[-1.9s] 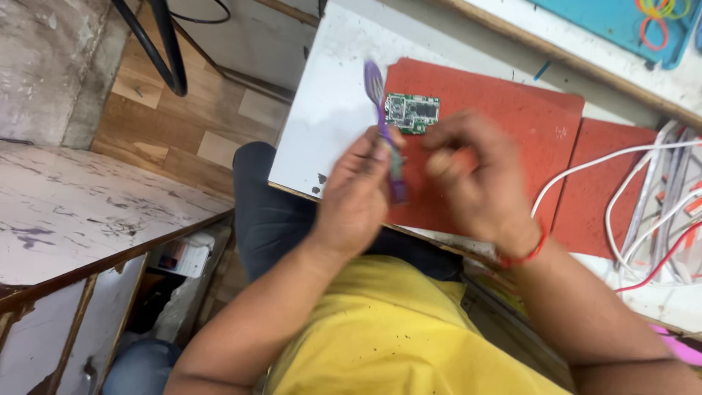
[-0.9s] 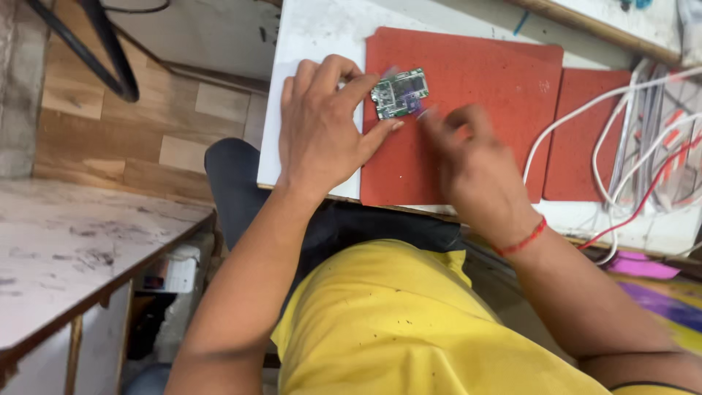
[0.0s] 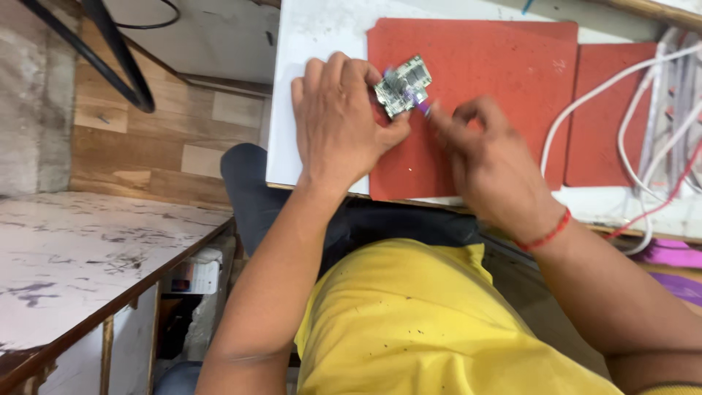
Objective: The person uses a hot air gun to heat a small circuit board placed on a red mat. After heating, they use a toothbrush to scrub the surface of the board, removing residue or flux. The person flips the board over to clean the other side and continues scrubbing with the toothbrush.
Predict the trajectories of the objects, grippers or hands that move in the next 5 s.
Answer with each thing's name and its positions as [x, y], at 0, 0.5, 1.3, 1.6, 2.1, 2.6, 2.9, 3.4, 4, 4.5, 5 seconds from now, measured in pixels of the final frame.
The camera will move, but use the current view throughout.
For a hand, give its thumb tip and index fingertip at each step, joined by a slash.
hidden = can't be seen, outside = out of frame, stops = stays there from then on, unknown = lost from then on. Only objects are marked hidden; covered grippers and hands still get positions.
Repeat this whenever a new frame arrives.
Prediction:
purple toothbrush: [423, 108] [436, 99] [409, 98] [444, 86] [429, 101] [439, 103] [416, 68] [413, 107] [429, 75] [421, 95] [431, 84]
left hand: [400, 115]/[374, 82] [403, 116]/[379, 78] [405, 125]/[380, 67] [404, 120]/[381, 76] [399, 115]/[377, 73] [400, 113]/[381, 76] [401, 112]/[378, 73] [399, 115]/[374, 75] [401, 121]/[376, 83] [402, 121]/[374, 77] [404, 118]/[377, 83]
right hand: [455, 145]/[433, 112] [469, 129]/[441, 96] [461, 142]/[428, 102] [476, 121]/[455, 85] [469, 138]/[438, 96] [480, 145]/[449, 105] [459, 123]/[429, 83] [461, 155]/[421, 111] [464, 112]/[440, 73] [466, 138]/[426, 96] [459, 128]/[440, 89]

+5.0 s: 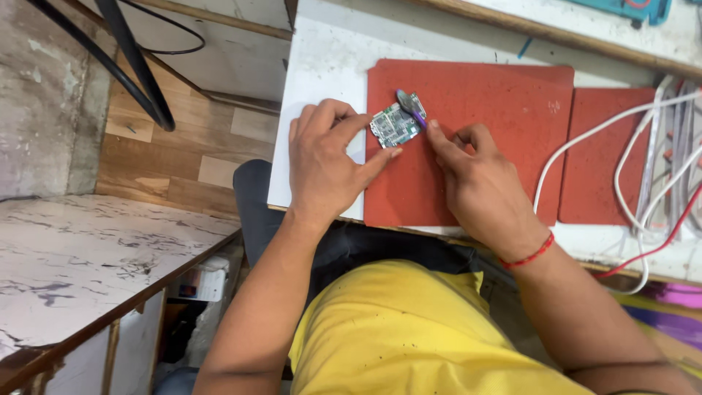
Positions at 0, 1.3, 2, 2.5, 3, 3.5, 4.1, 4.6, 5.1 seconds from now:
purple toothbrush: [422, 123] [395, 139] [421, 129] [414, 143] [426, 125] [440, 114] [425, 128] [412, 122] [435, 135]
left hand: [396, 154]/[370, 121] [400, 161]/[367, 106] [400, 158]/[376, 122] [401, 151]/[375, 117] [403, 155]/[376, 122] [406, 155]/[380, 122] [400, 157]/[376, 123] [404, 162]/[375, 115] [402, 155]/[378, 119]
right hand: [449, 164]/[431, 128] [451, 178]/[411, 143] [461, 170]/[428, 129] [449, 182]/[425, 144] [464, 164]/[435, 123] [468, 152]/[448, 112] [477, 165]/[438, 124] [456, 161]/[424, 121] [475, 178]/[443, 136]

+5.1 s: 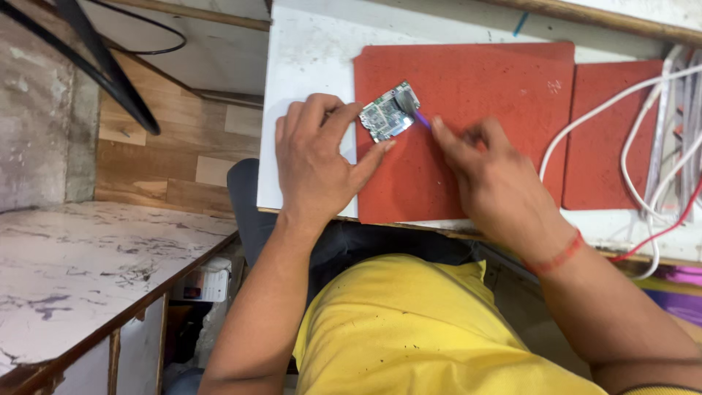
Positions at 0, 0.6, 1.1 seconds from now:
purple toothbrush: [424, 122] [427, 111] [477, 114]
small green circuit board: [389, 112] [388, 121] [404, 145]
left hand: [391, 145]/[363, 109] [393, 156]/[359, 110] [404, 181]/[375, 139]
right hand: [468, 165]/[433, 122] [462, 140]/[435, 106] [485, 159]/[484, 116]

